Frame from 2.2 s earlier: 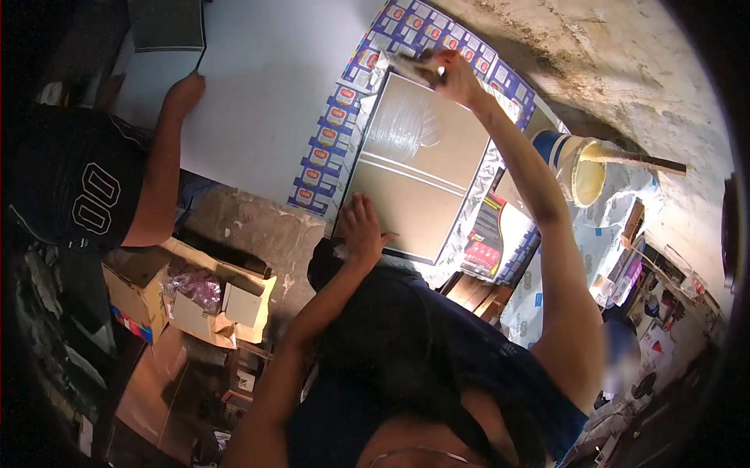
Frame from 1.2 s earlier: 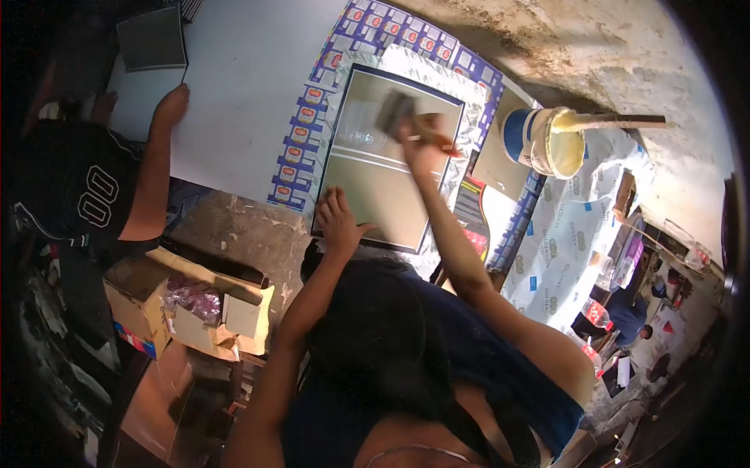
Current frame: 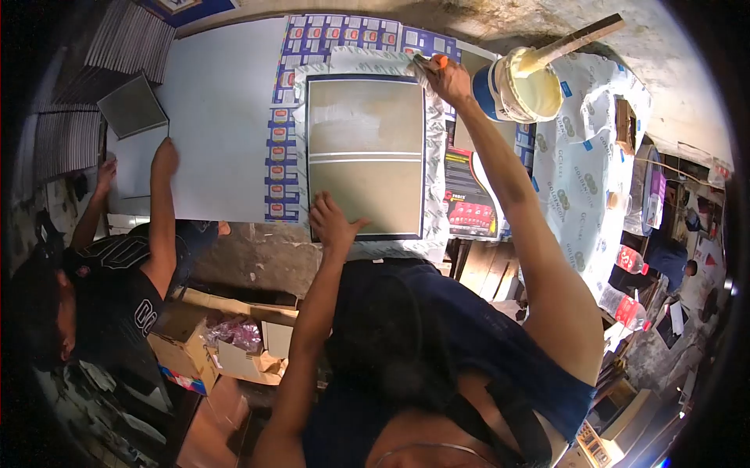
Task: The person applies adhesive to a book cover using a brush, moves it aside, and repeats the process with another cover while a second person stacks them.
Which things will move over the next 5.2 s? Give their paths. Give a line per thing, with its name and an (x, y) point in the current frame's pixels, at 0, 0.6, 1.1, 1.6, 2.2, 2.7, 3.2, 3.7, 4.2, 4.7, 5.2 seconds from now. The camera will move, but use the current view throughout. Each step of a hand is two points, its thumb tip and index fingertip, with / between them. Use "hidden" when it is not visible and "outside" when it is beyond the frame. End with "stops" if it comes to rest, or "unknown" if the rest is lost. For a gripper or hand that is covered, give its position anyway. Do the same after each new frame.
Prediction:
wide glue brush with orange-tipped handle: (429, 66) (398, 72) (438, 146) (428, 60) (361, 82) (315, 63) (341, 174) (401, 197) (433, 212) (433, 216) (569, 71)
left hand: (367, 220)/(325, 192) (369, 220)/(325, 192) (369, 220)/(326, 192) (370, 222)/(326, 193) (367, 218)/(324, 191) (366, 219)/(323, 192) (368, 218)/(320, 198) (368, 226)/(325, 208) (368, 231)/(325, 209) (368, 229)/(326, 209) (299, 263)/(278, 259)
right hand: (429, 71)/(429, 65) (385, 81)/(385, 71) (432, 143)/(437, 138) (425, 70)/(430, 61) (365, 78)/(363, 68) (322, 72)/(317, 64) (350, 172)/(342, 165) (404, 194)/(406, 185) (440, 211)/(435, 206) (437, 219)/(435, 213) (561, 78)/(564, 72)

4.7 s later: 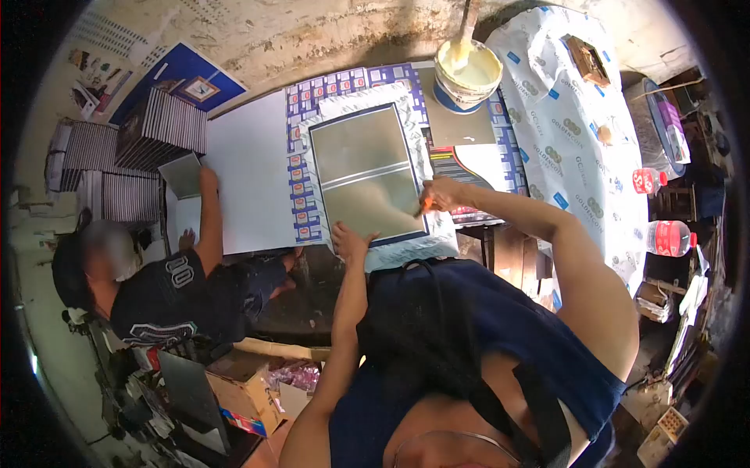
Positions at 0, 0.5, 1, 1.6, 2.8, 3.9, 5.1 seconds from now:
wide glue brush with orange-tipped handle: (424, 205) (476, 35) (484, 41) (324, 228) (339, 241) (333, 257) (397, 234)
left hand: (377, 233)/(339, 222) (323, 269)/(308, 271) (333, 313)/(325, 311) (337, 149)/(332, 151) (345, 146)/(337, 151) (345, 146)/(336, 146) (332, 153)/(330, 146)
right hand: (428, 206)/(425, 202) (470, 44)/(476, 39) (475, 42)/(469, 41) (332, 227)/(320, 221) (343, 252)/(335, 240) (340, 263)/(333, 251) (400, 240)/(397, 232)

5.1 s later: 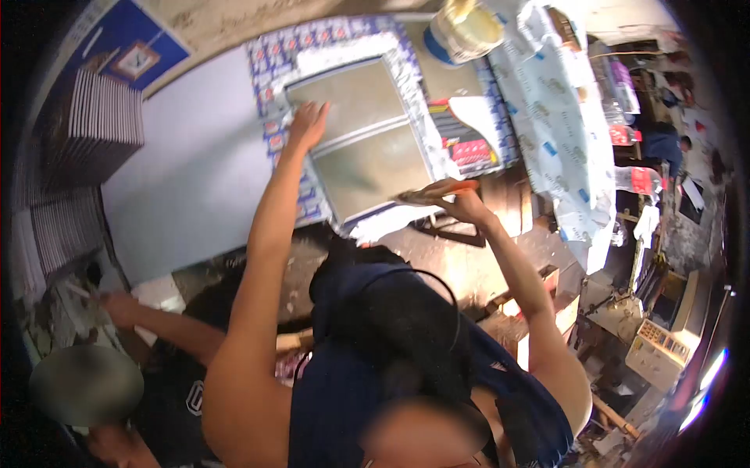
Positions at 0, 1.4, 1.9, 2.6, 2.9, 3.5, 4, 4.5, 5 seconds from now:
wide glue brush with orange-tipped handle: (431, 193) (440, 119) (403, 197) (468, 187) (369, 190) (376, 157) (400, 195) (447, 149) (417, 67)
left hand: (326, 111)/(316, 104) (359, 224)/(336, 208) (349, 230)/(342, 203) (342, 216)/(342, 198) (347, 225)/(341, 199) stops
right hand: (435, 199)/(430, 192) (435, 122)/(428, 105) (403, 197)/(404, 192) (458, 184)/(464, 186) (375, 192)/(378, 184) (376, 161)/(377, 151) (401, 193)/(401, 186) (441, 152)/(445, 152) (410, 81)/(416, 80)

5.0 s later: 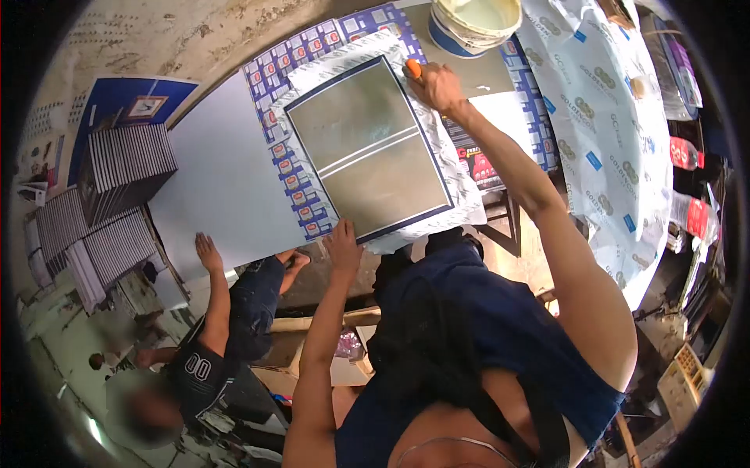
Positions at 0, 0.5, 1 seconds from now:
wide glue brush with orange-tipped handle: (412, 73) (360, 46) (303, 138)
right hand: (404, 92)/(414, 89) (356, 62)/(356, 54) (292, 136)/(294, 123)

